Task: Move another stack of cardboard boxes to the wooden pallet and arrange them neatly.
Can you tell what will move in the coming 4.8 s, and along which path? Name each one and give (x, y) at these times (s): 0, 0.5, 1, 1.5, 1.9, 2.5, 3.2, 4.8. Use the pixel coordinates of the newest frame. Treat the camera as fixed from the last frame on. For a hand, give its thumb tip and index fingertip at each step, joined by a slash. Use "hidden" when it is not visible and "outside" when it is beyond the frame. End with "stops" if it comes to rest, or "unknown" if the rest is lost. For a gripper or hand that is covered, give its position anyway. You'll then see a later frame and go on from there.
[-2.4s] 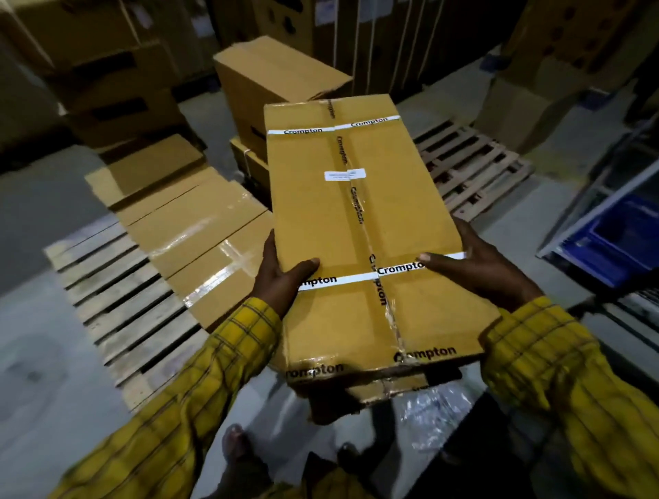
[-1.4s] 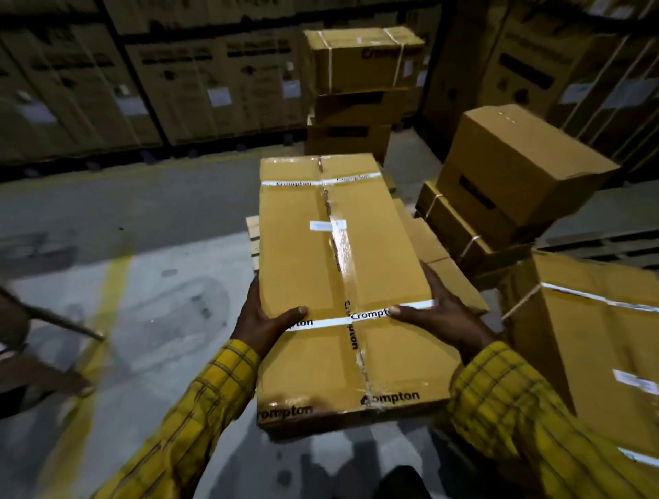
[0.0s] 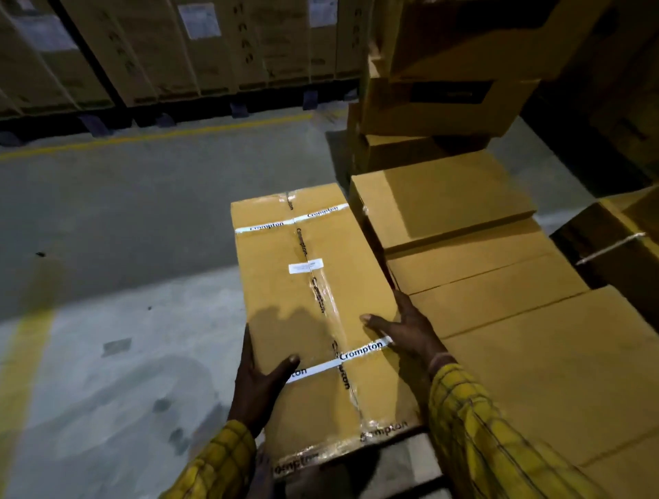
strapped Crompton cardboard box: (321, 314) (326, 292) (331, 292) (330, 287) (330, 273) stops
left hand: (298, 356)/(258, 320) (308, 323)/(278, 295) (314, 327)/(285, 299) (321, 330)/(283, 300) (352, 361)/(330, 312) outside unknown
right hand: (364, 319)/(381, 295) (357, 314)/(383, 288) (374, 342)/(399, 310) (375, 336)/(399, 311) (397, 361)/(423, 326) outside unknown

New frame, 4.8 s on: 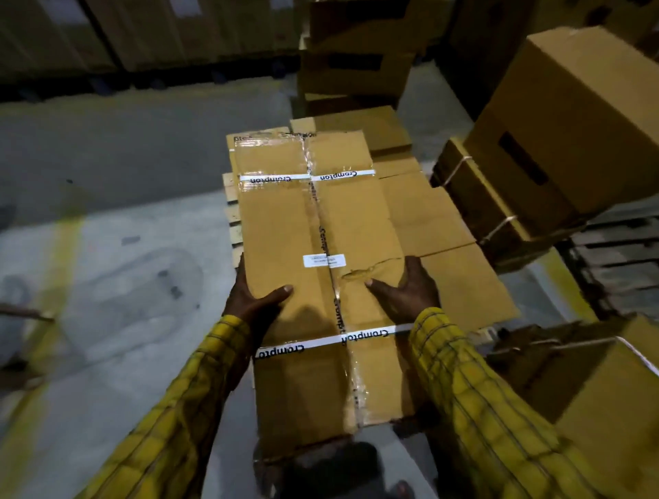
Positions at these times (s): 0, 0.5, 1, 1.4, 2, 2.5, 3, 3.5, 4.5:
dented strapped Crompton cardboard box: (325, 283) (305, 329) (311, 323) (313, 320) (317, 325) (313, 328) (295, 321) stops
right hand: (367, 282)/(394, 268) (329, 317)/(346, 296) (337, 317)/(347, 296) (339, 321)/(350, 299) (338, 353)/(344, 324) (338, 310)/(346, 286) (350, 277)/(355, 258) (349, 279)/(353, 262) (306, 169)/(315, 158)

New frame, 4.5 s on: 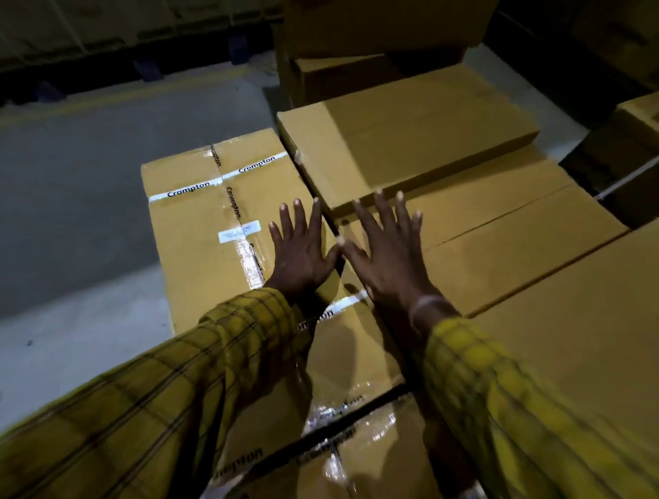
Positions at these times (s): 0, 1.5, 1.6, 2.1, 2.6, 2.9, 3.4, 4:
left hand: (341, 242)/(315, 202) (350, 249)/(353, 206) (362, 270)/(366, 226) (530, 451)/(489, 367) outside outside outside unknown
right hand: (344, 236)/(359, 200) (344, 282)/(361, 250) (350, 294)/(366, 259) outside outside outside outside unknown

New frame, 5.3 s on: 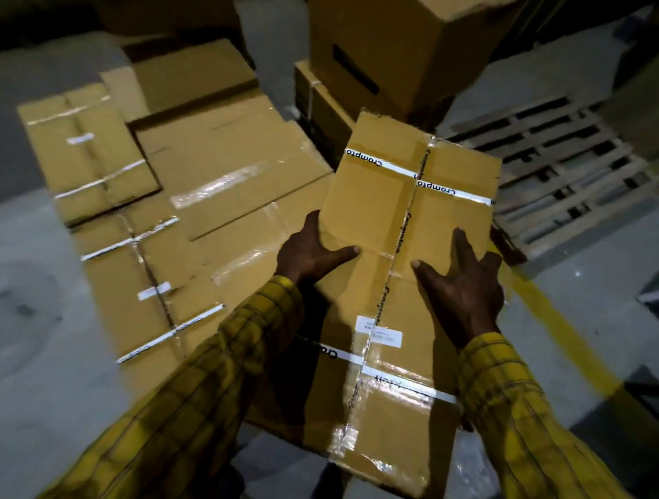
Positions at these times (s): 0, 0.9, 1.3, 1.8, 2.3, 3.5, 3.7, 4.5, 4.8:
strapped Crompton cardboard box: (386, 293) (168, 224) (159, 201) (69, 173) (55, 132) (46, 111) (41, 108) (28, 98) (37, 106)
left hand: (360, 246)/(326, 211) (108, 187)/(82, 174) (102, 164)/(74, 151) (3, 138)/outside outside (7, 129)/outside (8, 128)/outside (24, 146)/outside (63, 163)/(49, 144)
right hand: (418, 260)/(464, 230) (174, 178)/(205, 138) (172, 167)/(201, 131) (72, 134)/(104, 100) (45, 102)/(67, 69) (78, 117)/(101, 106) (70, 118)/(105, 101) (78, 140)/(95, 115) (93, 152)/(107, 129)

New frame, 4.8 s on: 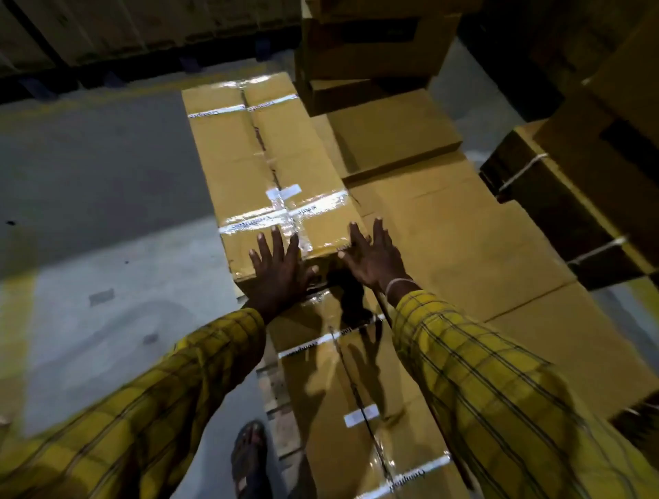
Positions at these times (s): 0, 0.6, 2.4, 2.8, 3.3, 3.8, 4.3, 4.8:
strapped Crompton cardboard box: outside outside outside outside outside (401, 489) (390, 469) (390, 468)
left hand: (315, 268)/(294, 236) (556, 444)/(511, 375) outside outside outside outside/(308, 490) outside/(305, 489) outside
right hand: (343, 252)/(355, 221) (581, 400)/(597, 363) outside outside outside/(579, 455) (448, 474)/(452, 402) (447, 454)/(440, 401) (447, 497)/(448, 447)

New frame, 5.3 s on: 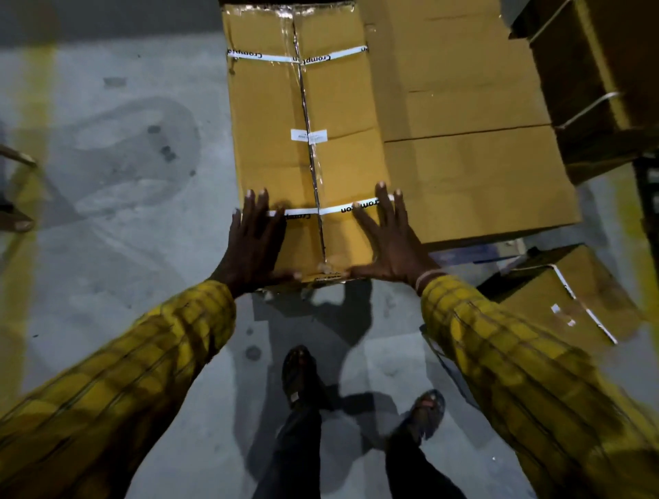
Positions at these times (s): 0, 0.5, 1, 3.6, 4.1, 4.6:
strapped cardboard box with brown tape: (556, 309) (556, 309) (556, 309) outside (601, 169) (531, 154)
left hand: (301, 273)/(280, 211) (301, 290)/(287, 230) (381, 279)/(366, 235) outside unknown
right hand: (345, 271)/(358, 204) (348, 286)/(358, 212) (399, 256)/(427, 217) outside unknown

